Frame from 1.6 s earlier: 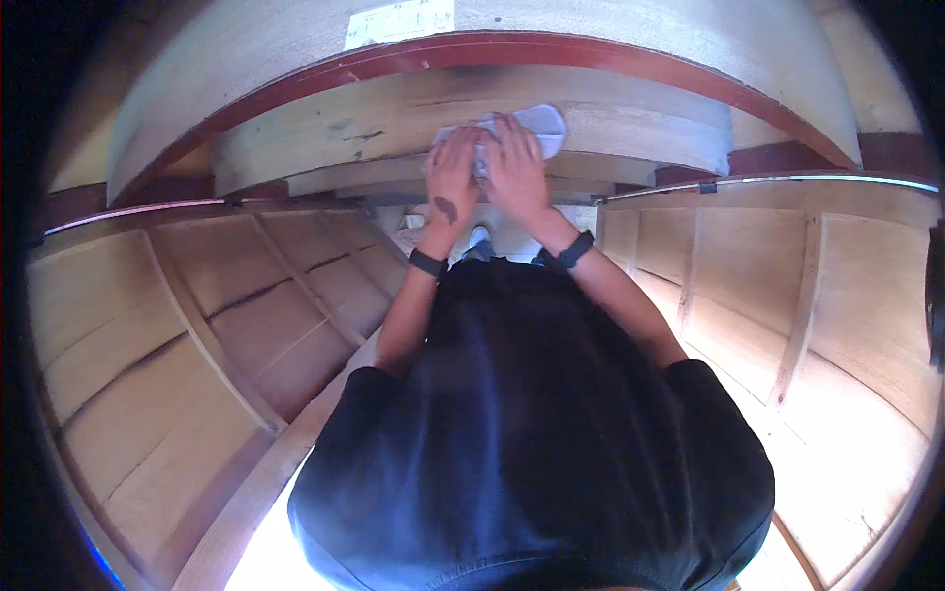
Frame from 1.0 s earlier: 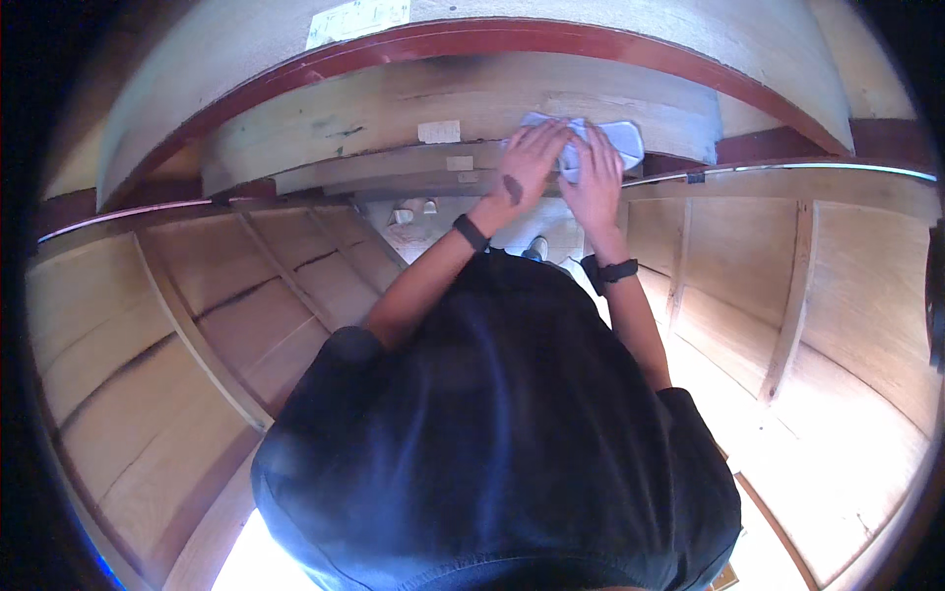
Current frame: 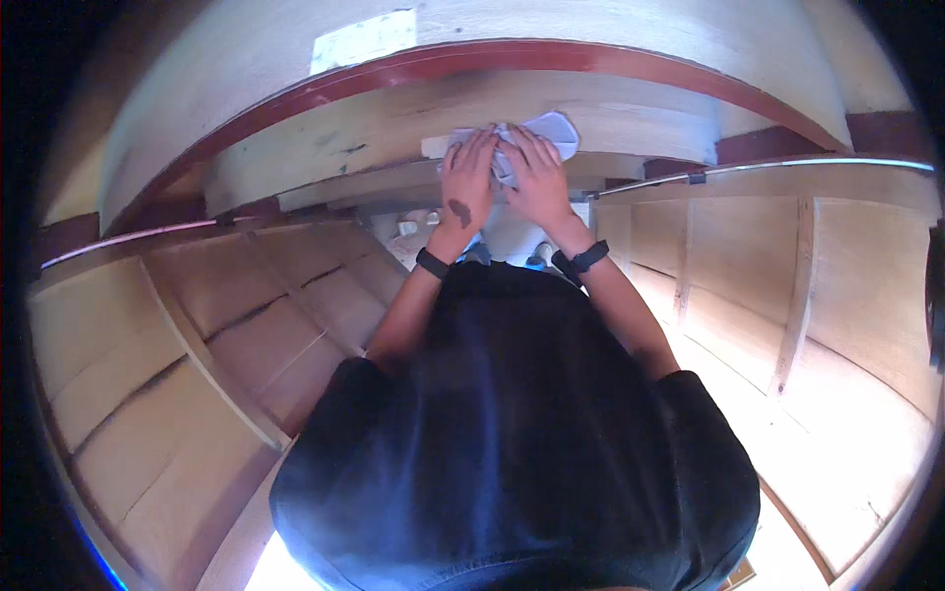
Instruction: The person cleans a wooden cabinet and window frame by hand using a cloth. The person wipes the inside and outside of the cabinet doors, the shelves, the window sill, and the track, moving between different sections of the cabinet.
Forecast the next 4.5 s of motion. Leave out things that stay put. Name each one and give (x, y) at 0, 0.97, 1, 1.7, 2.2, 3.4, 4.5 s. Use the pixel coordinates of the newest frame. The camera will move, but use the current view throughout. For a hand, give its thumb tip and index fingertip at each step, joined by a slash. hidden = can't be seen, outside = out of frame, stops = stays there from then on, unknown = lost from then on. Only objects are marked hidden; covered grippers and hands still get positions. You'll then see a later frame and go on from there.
light lavender cloth: (509, 145) (456, 152) (460, 152) (540, 147) (458, 158) stops
left hand: (479, 169)/(492, 135) (438, 177)/(438, 142) (441, 177)/(441, 141) (507, 172)/(529, 134) (434, 182)/(440, 146) stops
right hand: (508, 180)/(501, 140) (460, 187)/(445, 148) (464, 187)/(447, 149) (534, 175)/(535, 137) (469, 187)/(449, 156) stops

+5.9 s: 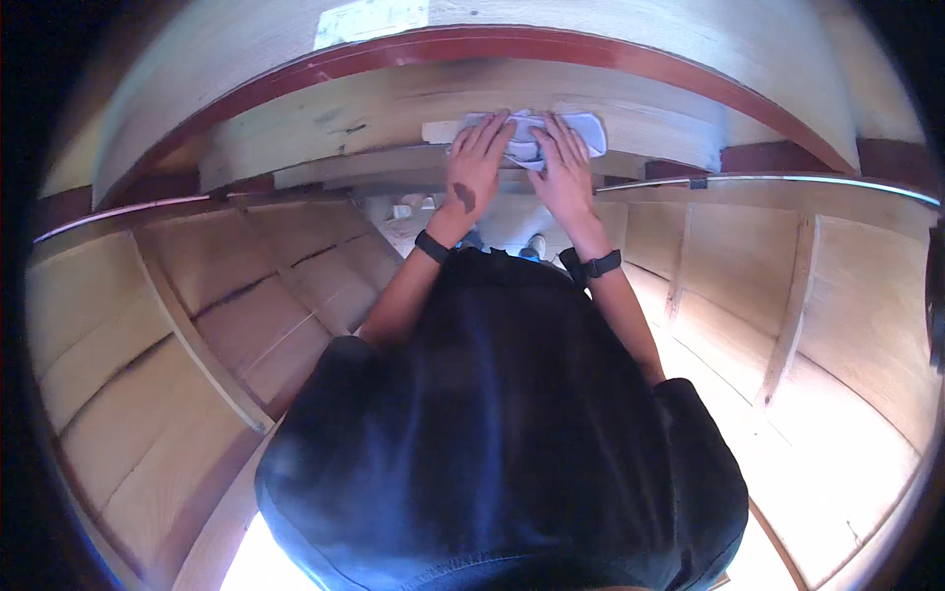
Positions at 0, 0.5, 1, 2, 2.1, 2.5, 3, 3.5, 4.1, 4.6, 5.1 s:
light lavender cloth: (527, 137) (542, 137) (468, 138) (458, 139) (461, 139) (586, 144) (506, 138) (493, 137) (573, 138) (466, 137) (593, 142)
left hand: (489, 159)/(507, 121) (506, 160)/(529, 126) (441, 166)/(447, 129) (432, 167)/(439, 132) (438, 162)/(442, 130) (554, 163)/(579, 133) (481, 158)/(496, 128) (468, 162)/(479, 127) (543, 165)/(565, 126) (446, 168)/(450, 129) (564, 168)/(588, 131)
right hand: (533, 169)/(533, 130) (540, 164)/(543, 128) (482, 170)/(467, 136) (470, 166)/(460, 138) (474, 165)/(462, 138) (589, 164)/(589, 142) (519, 163)/(512, 136) (507, 163)/(496, 138) (579, 159)/(579, 135) (478, 162)/(466, 137) (595, 161)/(599, 139)

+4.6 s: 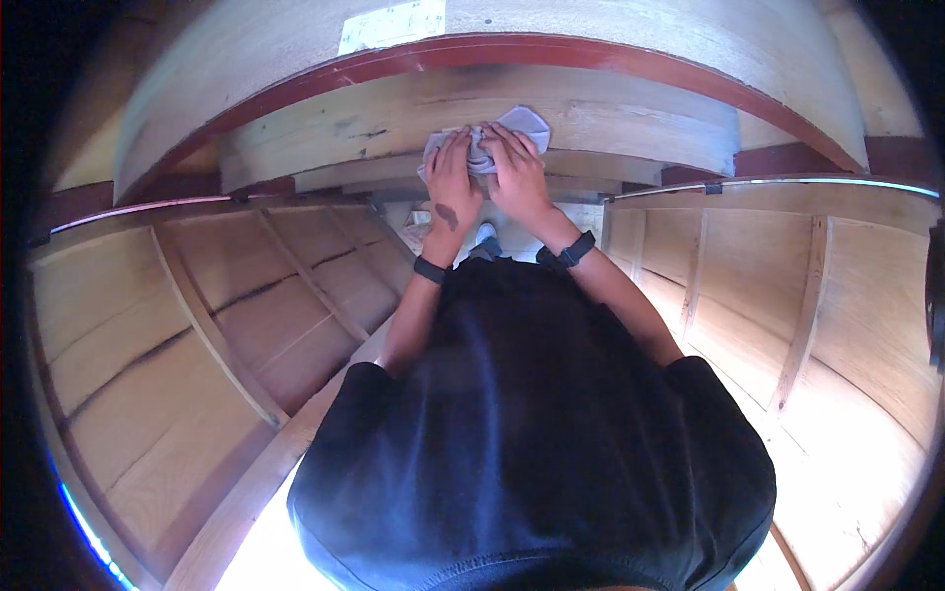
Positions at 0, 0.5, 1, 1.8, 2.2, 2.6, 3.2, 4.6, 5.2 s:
light lavender cloth: (484, 143) (609, 149) (529, 144) (621, 150) (521, 138) (491, 140) (615, 145) (582, 147) (517, 144)
left hand: (465, 174)/(469, 135) (581, 174)/(603, 137) (499, 171)/(513, 133) (601, 175)/(621, 139) (503, 165)/(514, 128) (477, 163)/(480, 125) (594, 169)/(612, 132) (550, 174)/(573, 142) (494, 173)/(501, 139)
right hand: (497, 168)/(485, 144) (611, 167)/(614, 145) (536, 167)/(531, 142) (625, 171)/(630, 150) (527, 160)/(525, 134) (503, 168)/(492, 143) (618, 162)/(621, 147) (601, 168)/(596, 154) (534, 169)/(519, 154)

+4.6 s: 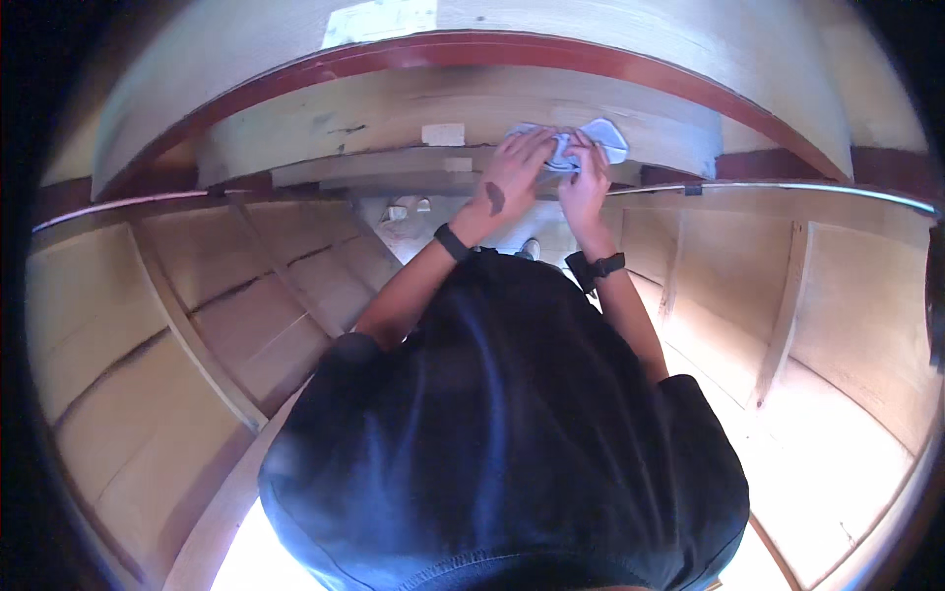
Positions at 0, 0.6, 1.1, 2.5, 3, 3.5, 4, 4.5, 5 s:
light lavender cloth: (563, 146) (497, 142) (597, 154) (569, 147) (451, 144) (580, 151) (513, 141) (489, 142) (594, 151)
left hand: (530, 173)/(554, 142) (473, 171)/(481, 137) (561, 176)/(585, 147) (534, 174)/(561, 139) (432, 177)/(433, 141) (543, 180)/(569, 144) (481, 172)/(498, 137) (465, 171)/(474, 136) (558, 179)/(583, 147)
right hand: (581, 168)/(577, 154) (514, 167)/(500, 152) (601, 176)/(596, 162) (576, 173)/(570, 156) (468, 169)/(453, 154) (590, 176)/(583, 161) (524, 164)/(515, 152) (504, 166)/(492, 156) (597, 171)/(594, 160)

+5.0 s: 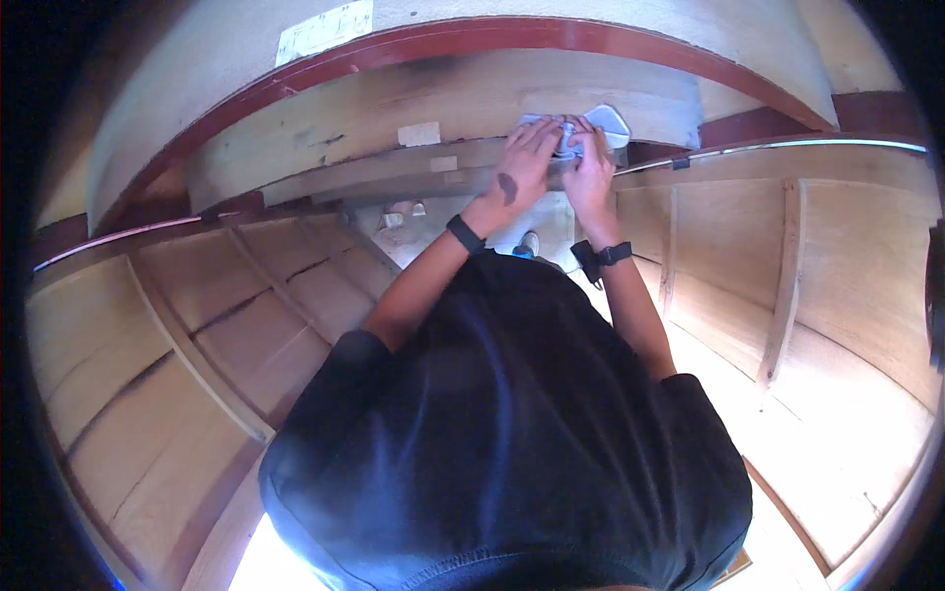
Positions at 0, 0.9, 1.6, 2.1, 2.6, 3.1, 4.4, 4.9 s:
light lavender cloth: (571, 134) (515, 130) (445, 142) (482, 140) (567, 135) (433, 143) (444, 141) (576, 137)
left hand: (539, 167)/(559, 132) (486, 162)/(499, 120) (435, 172)/(441, 130) (464, 166)/(474, 126) (544, 164)/(565, 128) (422, 173)/(424, 133) (435, 172)/(434, 128) (562, 161)/(581, 126)
right hand: (578, 155)/(573, 144) (537, 155)/(540, 131) (471, 166)/(457, 133) (507, 161)/(493, 131) (582, 150)/(581, 117) (456, 161)/(440, 137) (465, 160)/(451, 134) (598, 155)/(595, 122)

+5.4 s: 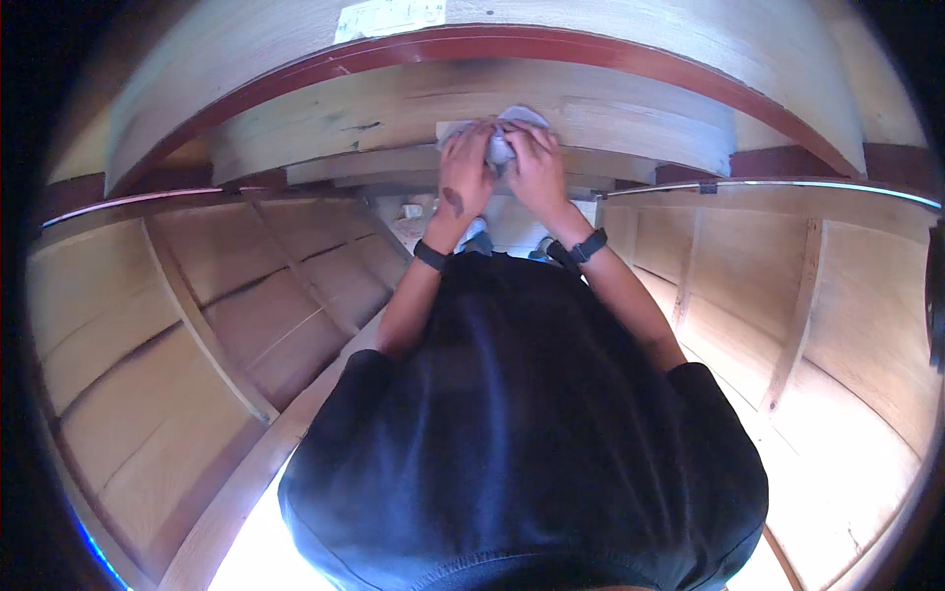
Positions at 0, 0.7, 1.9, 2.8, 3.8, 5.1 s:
light lavender cloth: (499, 139) (607, 148) (599, 146) (498, 135) (469, 136) (462, 141)
left hand: (482, 165)/(495, 127) (598, 173)/(618, 139) (581, 169)/(603, 139) (477, 162)/(484, 125) (446, 161)/(453, 128) (448, 168)/(449, 133)
right hand: (518, 156)/(507, 132) (629, 167)/(626, 141) (626, 165)/(629, 133) (523, 167)/(510, 131) (485, 162)/(476, 130) (478, 172)/(465, 142)

